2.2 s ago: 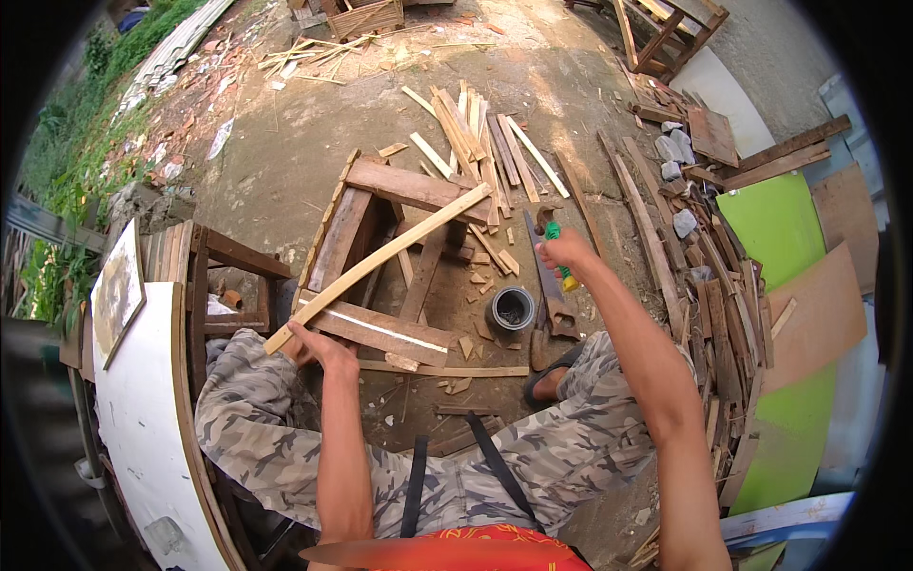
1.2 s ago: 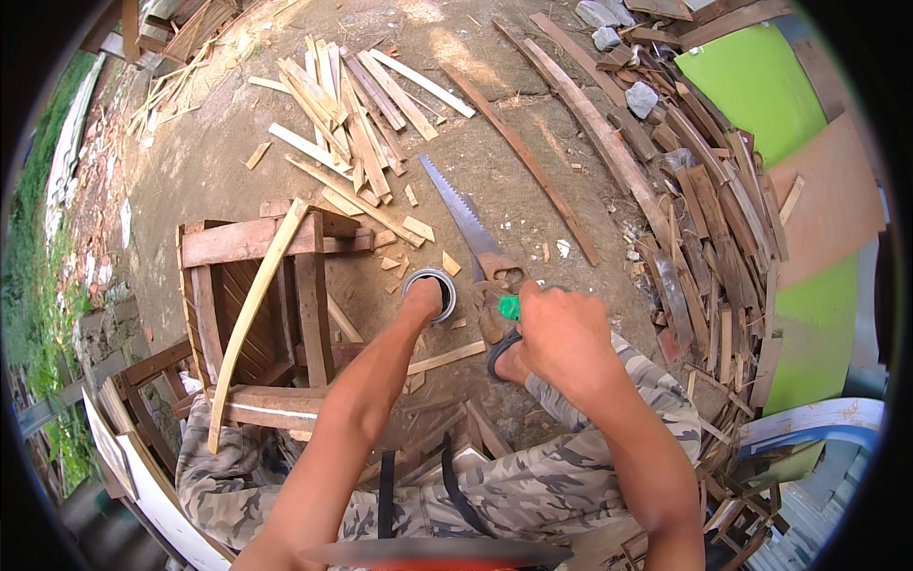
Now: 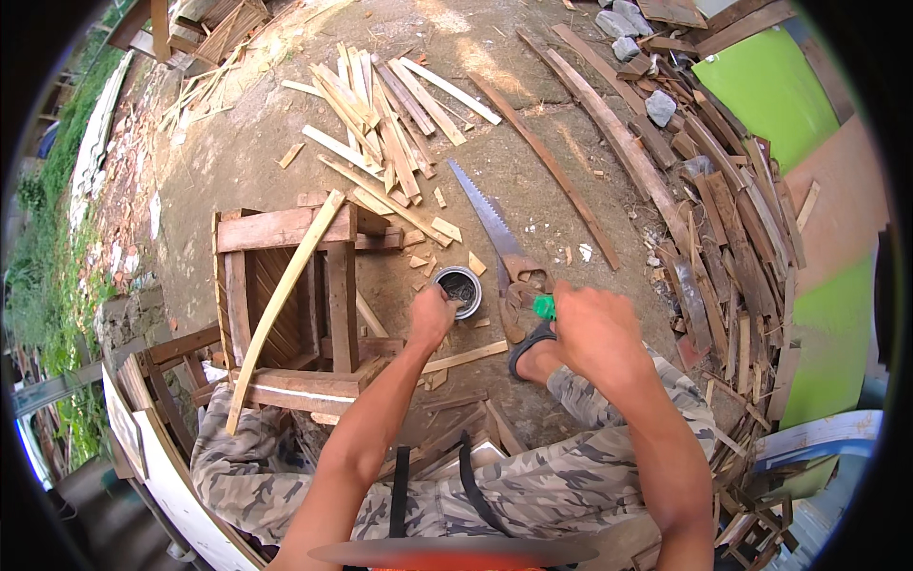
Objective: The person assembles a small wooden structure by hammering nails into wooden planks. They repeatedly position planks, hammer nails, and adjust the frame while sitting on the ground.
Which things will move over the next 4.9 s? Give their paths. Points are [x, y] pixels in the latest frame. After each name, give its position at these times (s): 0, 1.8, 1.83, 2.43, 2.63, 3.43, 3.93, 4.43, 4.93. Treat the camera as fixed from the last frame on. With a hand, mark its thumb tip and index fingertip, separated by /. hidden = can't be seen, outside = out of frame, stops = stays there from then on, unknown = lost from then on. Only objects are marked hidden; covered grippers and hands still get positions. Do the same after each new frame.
claw hammer with green and yellow handle: [545, 305] [541, 323] [542, 323] [533, 315] stops
left hand: [449, 303]/[444, 303] [471, 286]/[468, 288] [471, 288]/[468, 290] [454, 287]/[457, 288] [452, 289]/[455, 290] [448, 288]/[453, 289] [451, 290]/[455, 292] [462, 289]/[458, 287] [457, 293]/[452, 293]
right hand: [573, 344]/[572, 312] [549, 341]/[565, 324] [553, 342]/[566, 325] [548, 335]/[559, 317] [549, 333]/[558, 315] [559, 339]/[557, 316] [563, 349]/[557, 315] [563, 344]/[557, 316] [562, 340]/[556, 316]

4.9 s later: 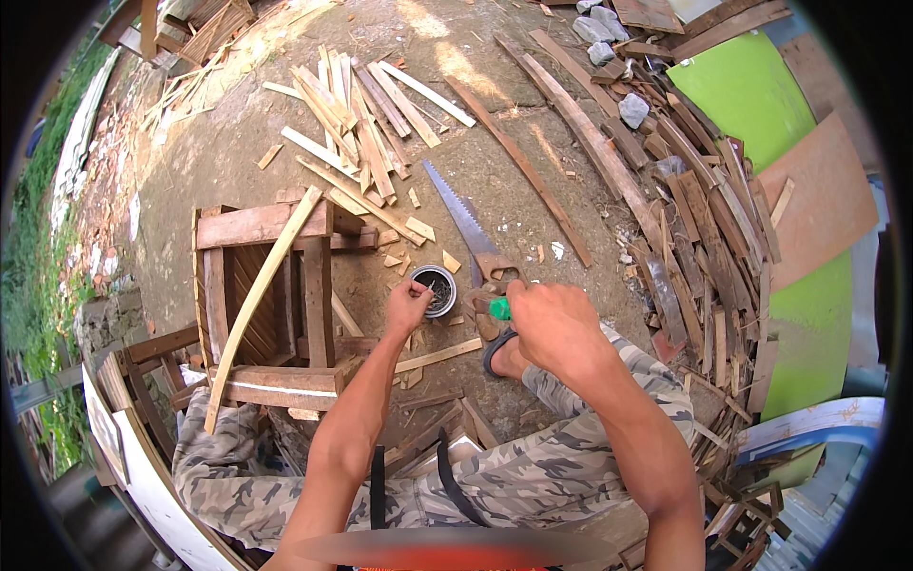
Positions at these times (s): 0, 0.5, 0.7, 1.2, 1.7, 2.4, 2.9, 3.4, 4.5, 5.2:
claw hammer with green and yellow handle: [501, 308] [499, 308] [498, 306] [458, 302] [300, 363] [240, 336] [241, 326] [242, 327] [220, 374] [233, 377]
long pale wooden strip: [253, 300] [253, 300] [253, 300] [253, 300] [253, 300] [269, 303] [274, 290] [276, 291] [266, 298] [264, 302]
small bunch of metal nails: [427, 288] [429, 292] [427, 289] [364, 396] [197, 383] [207, 383] hidden hidden hidden hidden
left hand: [431, 291]/[426, 291] [436, 290]/[433, 289] [434, 286]/[432, 286] [372, 395]/[371, 388] [194, 376]/[194, 376] [203, 371]/[203, 371] [224, 373]/[222, 366] [228, 372]/[226, 368] stops
right hand: [534, 330]/[528, 307] [532, 329]/[526, 306] [523, 323]/[526, 303] [465, 320]/[475, 299] [304, 374]/[295, 355] [241, 354]/[243, 334] [245, 350]/[247, 326] [244, 352]/[247, 325] [217, 391]/[224, 372] [231, 387]/[240, 375]

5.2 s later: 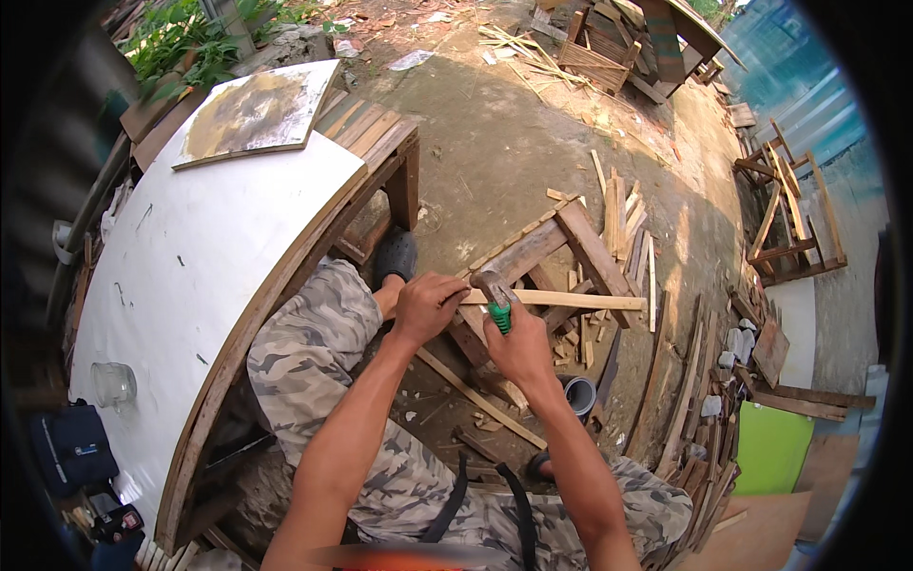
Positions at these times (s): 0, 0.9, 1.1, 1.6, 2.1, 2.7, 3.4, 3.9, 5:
claw hammer with green and yellow handle: [499, 311] [491, 308] [507, 310] [520, 325] [519, 316] [534, 307] [509, 305] [526, 301] [492, 324]
left hand: [463, 294]/[463, 287] [465, 294]/[467, 288] [464, 292]/[465, 287] [439, 263]/[428, 273] [438, 264]/[432, 275] [441, 265]/[434, 273] [443, 269]/[437, 271] stops
right hand: [488, 313]/[501, 316] [483, 318]/[497, 311] [499, 317]/[512, 312] [506, 327]/[515, 322] [505, 322]/[519, 313] [506, 311]/[514, 295] [497, 307]/[513, 293] [508, 308]/[521, 301] [480, 322]/[492, 316]

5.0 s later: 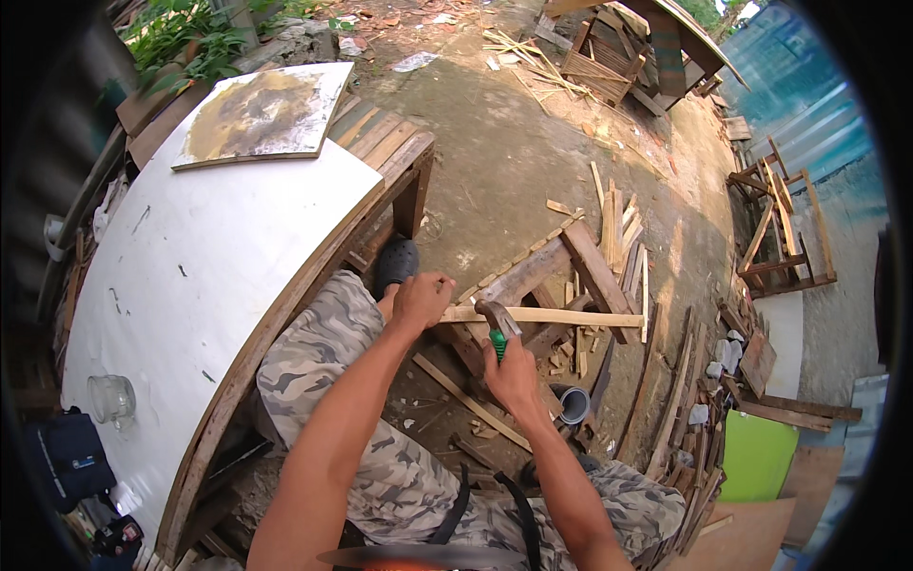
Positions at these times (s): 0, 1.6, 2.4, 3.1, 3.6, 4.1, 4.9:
claw hammer with green and yellow handle: [499, 340] [495, 344] [481, 379] [486, 342] [544, 347] [564, 353] [482, 357]
right hand: [488, 338]/[499, 332] [496, 337]/[514, 335] [483, 382]/[496, 357] [489, 363]/[498, 350] [521, 351]/[530, 338] [529, 351]/[536, 346] [478, 373]/[492, 355]

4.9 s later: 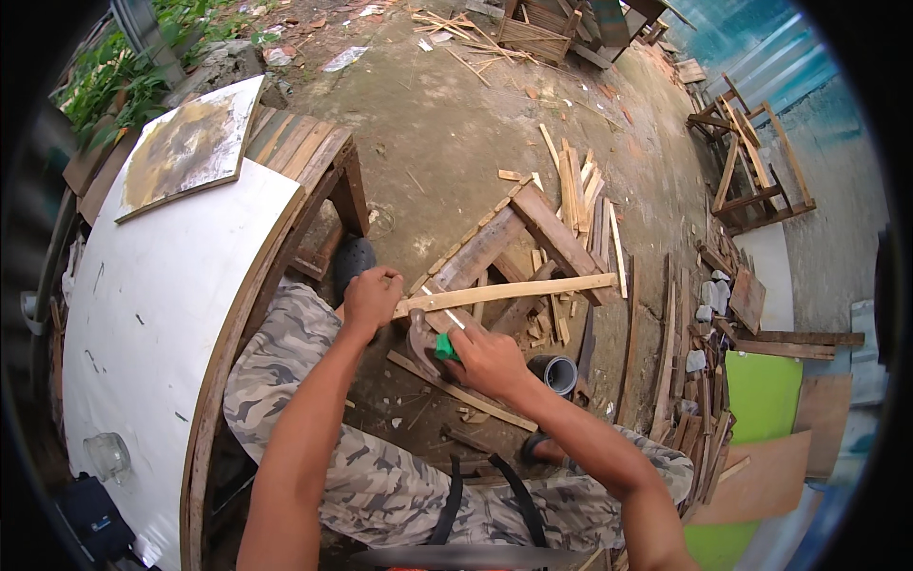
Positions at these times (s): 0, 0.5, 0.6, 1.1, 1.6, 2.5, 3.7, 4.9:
claw hammer with green and yellow handle: [445, 347] [471, 340] [466, 336] [475, 334] [512, 335] [478, 366] [432, 358] [445, 323]
right hand: [444, 364]/[455, 343] [459, 349]/[470, 324] [458, 346]/[468, 323] [460, 342]/[470, 335] [472, 344]/[482, 332] [449, 351]/[456, 343] [452, 362]/[445, 343] [449, 348]/[458, 330]

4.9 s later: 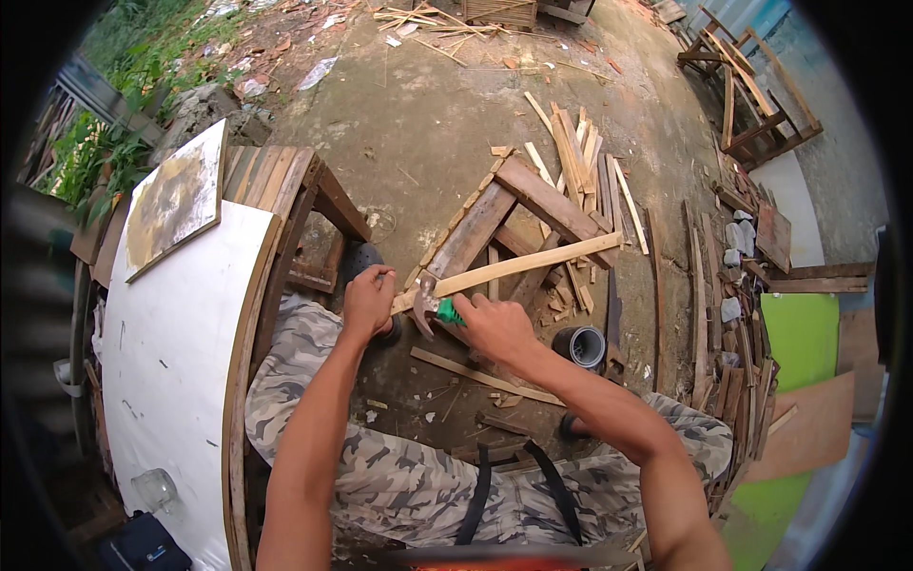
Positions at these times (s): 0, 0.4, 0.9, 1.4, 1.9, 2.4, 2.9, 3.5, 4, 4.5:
claw hammer with green and yellow handle: [447, 310] [494, 288] [477, 307] [446, 308] [436, 297] [428, 278] [419, 258] [493, 268] [512, 319] [492, 319]
long pale wooden strip: [506, 267] [508, 264] [505, 263] [508, 263] [511, 262] [508, 261] [523, 258] [505, 264] stops
right hand: [455, 335]/[460, 316] [470, 296]/[485, 287] [476, 329]/[476, 307] [457, 306]/[450, 294] [434, 272]/[435, 268] [418, 237]/[423, 232] [413, 215]/[424, 225] [514, 236]/[508, 235] [525, 339]/[534, 318] [490, 341]/[497, 323]

